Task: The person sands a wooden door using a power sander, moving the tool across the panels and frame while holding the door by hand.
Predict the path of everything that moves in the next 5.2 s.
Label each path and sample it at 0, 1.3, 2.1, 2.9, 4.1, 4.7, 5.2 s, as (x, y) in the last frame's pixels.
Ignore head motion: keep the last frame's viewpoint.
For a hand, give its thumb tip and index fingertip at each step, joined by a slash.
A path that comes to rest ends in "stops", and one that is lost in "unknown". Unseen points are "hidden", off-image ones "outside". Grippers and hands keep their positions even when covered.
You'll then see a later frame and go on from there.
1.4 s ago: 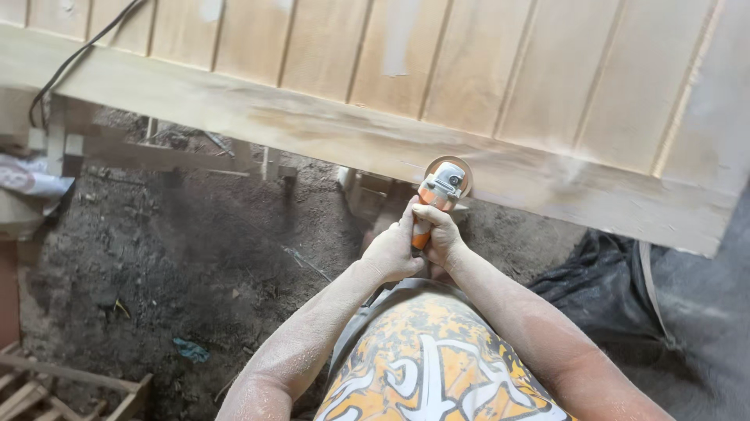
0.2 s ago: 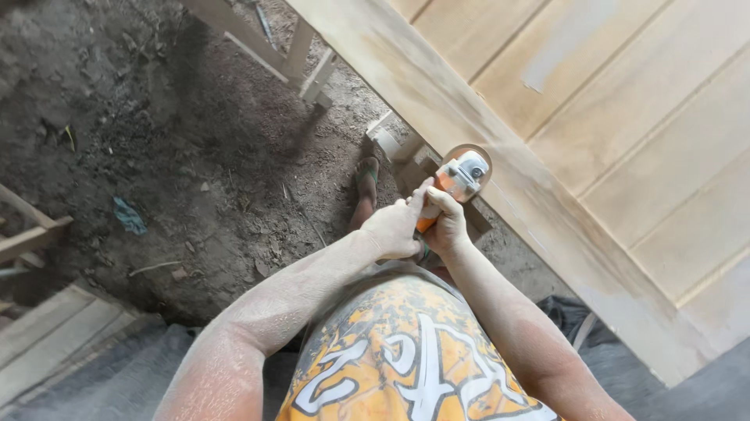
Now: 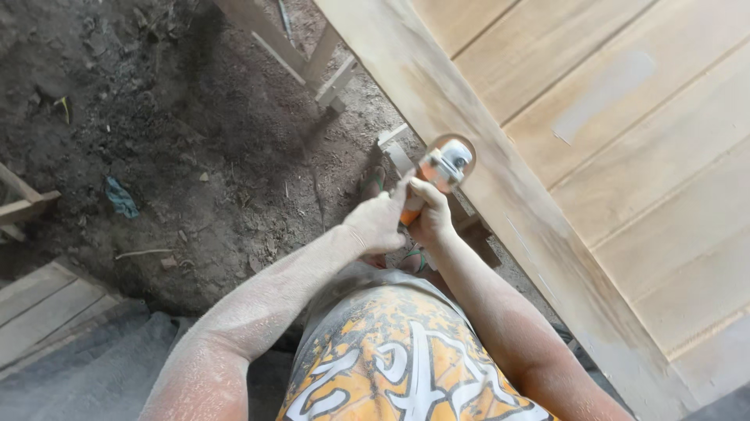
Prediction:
orange angle grinder sander: (436, 174) (583, 342) (425, 146) (429, 119) (605, 314) (454, 105) (405, 68)
left hand: (400, 237)/(404, 169) (524, 372)/(563, 321) (390, 210)/(386, 147) (399, 191)/(385, 133) (549, 346)/(591, 291) (414, 171)/(417, 97) (374, 145)/(364, 83)
right hand: (416, 183)/(406, 178) (563, 339)/(557, 322) (405, 153)/(396, 148) (407, 128)/(398, 125) (589, 310)/(576, 294) (435, 114)/(423, 112) (379, 82)/(371, 81)

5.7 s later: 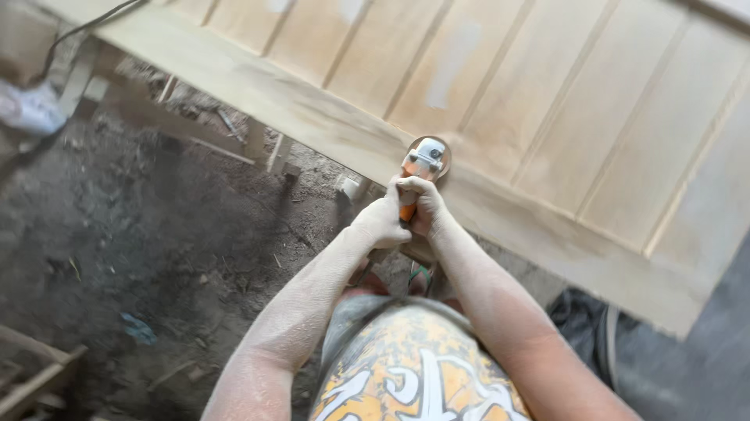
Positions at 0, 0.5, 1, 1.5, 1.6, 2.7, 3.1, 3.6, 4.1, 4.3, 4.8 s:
orange angle grinder sander: (418, 172) (581, 261) (518, 237) (317, 137) (280, 122) (494, 245) (601, 306) (435, 190) (251, 104) (279, 109) (487, 210)
left hand: (405, 230)/(395, 167) (541, 308)/(558, 251) (478, 289)/(491, 226) (313, 203)/(291, 144) (282, 187)/(254, 132) (459, 304)/(464, 238) (548, 345)/(579, 287) (410, 252)/(407, 192) (260, 166)/(244, 138) (283, 175)/(266, 144) (455, 269)/(459, 204)
right hand: (402, 181)/(395, 176) (563, 261)/(556, 247) (497, 241)/(487, 233) (303, 153)/(293, 154) (267, 136)/(264, 137) (474, 251)/(466, 241) (579, 303)/(573, 284) (420, 196)/(412, 192) (233, 117)/(235, 121) (263, 122)/(260, 126) (467, 214)/(458, 209)

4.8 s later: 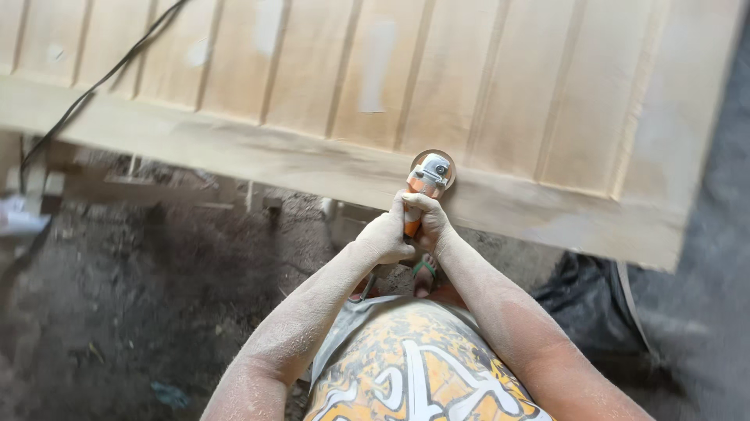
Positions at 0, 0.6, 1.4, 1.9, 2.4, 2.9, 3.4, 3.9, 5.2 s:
orange angle grinder sander: (424, 187) (589, 237) (261, 170) (190, 175) (370, 212) (543, 262) (397, 224) (233, 182) (568, 249)
left hand: (409, 250)/(397, 188) (536, 277)/(557, 225) (269, 232)/(244, 187) (211, 239)/(183, 199) (358, 273)/(347, 217) (505, 313)/(514, 256) (389, 288)/(375, 234) (249, 239)/(231, 215) (543, 305)/(537, 254)
right hand: (406, 196)/(399, 193) (574, 234)/(561, 223) (251, 186)/(247, 191) (184, 193)/(183, 196) (356, 221)/(350, 218) (527, 262)/(518, 250) (384, 238)/(378, 229) (218, 199)/(216, 200) (551, 256)/(543, 242)

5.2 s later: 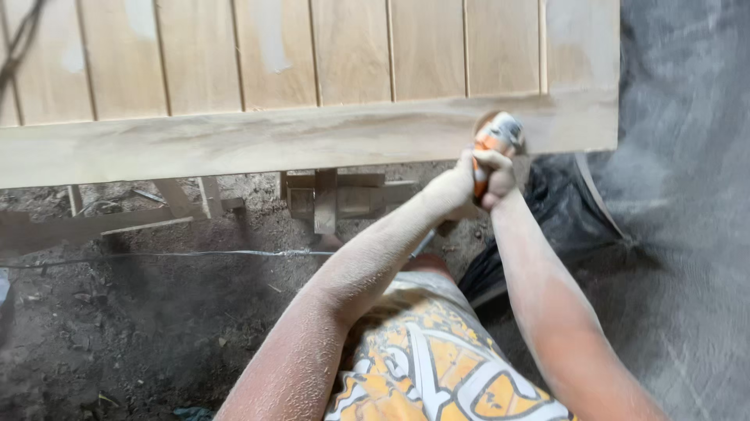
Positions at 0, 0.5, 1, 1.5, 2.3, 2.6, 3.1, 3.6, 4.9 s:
orange angle grinder sander: (491, 146) (265, 148) (102, 154) (325, 128) (449, 147) (321, 150) (132, 173) (327, 81) (725, 190)
black power cord: (176, 254) (176, 254) (176, 254) (176, 254) (176, 254) (176, 254) (197, 328) (106, 352) (349, 212)
left hand: (483, 207)/(466, 160) (289, 210)/(251, 170) (149, 207)/(109, 189) (351, 199)/(311, 164) (443, 216)/(422, 165) (340, 214)/(301, 171) (189, 341)/(194, 341) outside (651, 243)/(624, 212)
right hand: (476, 157)/(469, 147) (250, 163)/(247, 167) (96, 174)/(103, 177) (314, 154)/(310, 157) (433, 162)/(426, 156) (309, 171)/(305, 168) (126, 175)/(119, 168) (331, 77)/(318, 63) (734, 198)/(701, 178)

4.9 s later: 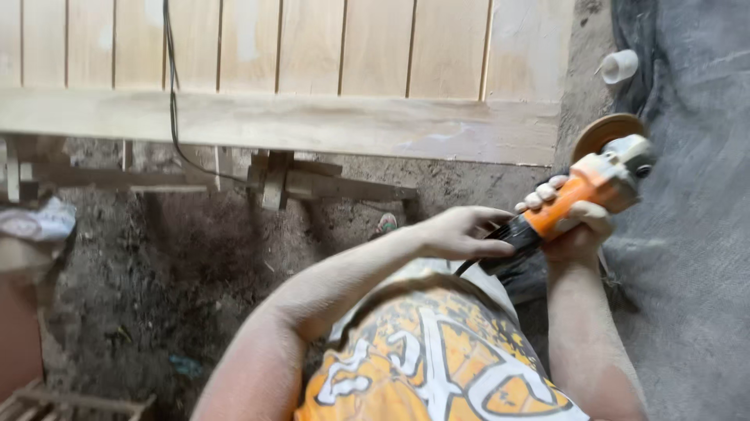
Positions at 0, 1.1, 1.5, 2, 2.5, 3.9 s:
orange angle grinder sander: (574, 199) (502, 207) (662, 144) (559, 79) (572, 40) (549, 97)
black power cord: (187, 159) (46, 146) (144, 137) (191, 71) (322, 186) (380, 269)
left hand: (503, 244)/(500, 215) (418, 251)/(442, 232) (364, 209)/(363, 204) (448, 207)/(441, 208) (452, 246)/(443, 246) (443, 273)/(434, 269)
right hand: (578, 207)/(557, 185) (505, 196)/(522, 185) (636, 138)/(656, 116) (565, 99)/(565, 82) (572, 60)/(579, 48) (542, 111)/(549, 93)

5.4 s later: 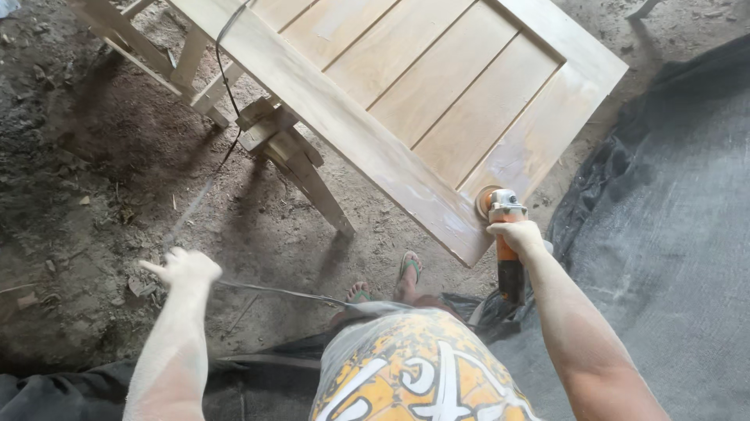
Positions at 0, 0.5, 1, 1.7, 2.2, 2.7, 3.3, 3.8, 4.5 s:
orange angle grinder sander: (505, 229) (513, 225) (545, 216) (538, 230) (520, 245) (510, 243) (502, 233) (498, 240) (482, 227)
black power cord: (193, 208) (268, 252) (321, 274) (338, 262) (326, 275) (336, 270) (374, 287) (390, 298) (375, 307)
left hand: (207, 266)/(189, 260) (328, 311)/(319, 316) (386, 326)/(381, 327) (408, 324)/(399, 317) (381, 354)/(374, 353) (382, 324)/(377, 332) (426, 341)/(421, 349) (422, 366)/(415, 364) (419, 368)/(409, 358)
right hand: (489, 232)/(502, 230) (502, 237)/(514, 228) (539, 234)/(543, 226) (531, 238)/(537, 234) (511, 258)/(520, 251) (509, 261)/(513, 253) (515, 236)/(511, 227) (510, 236)/(503, 227) (502, 239)/(498, 227)

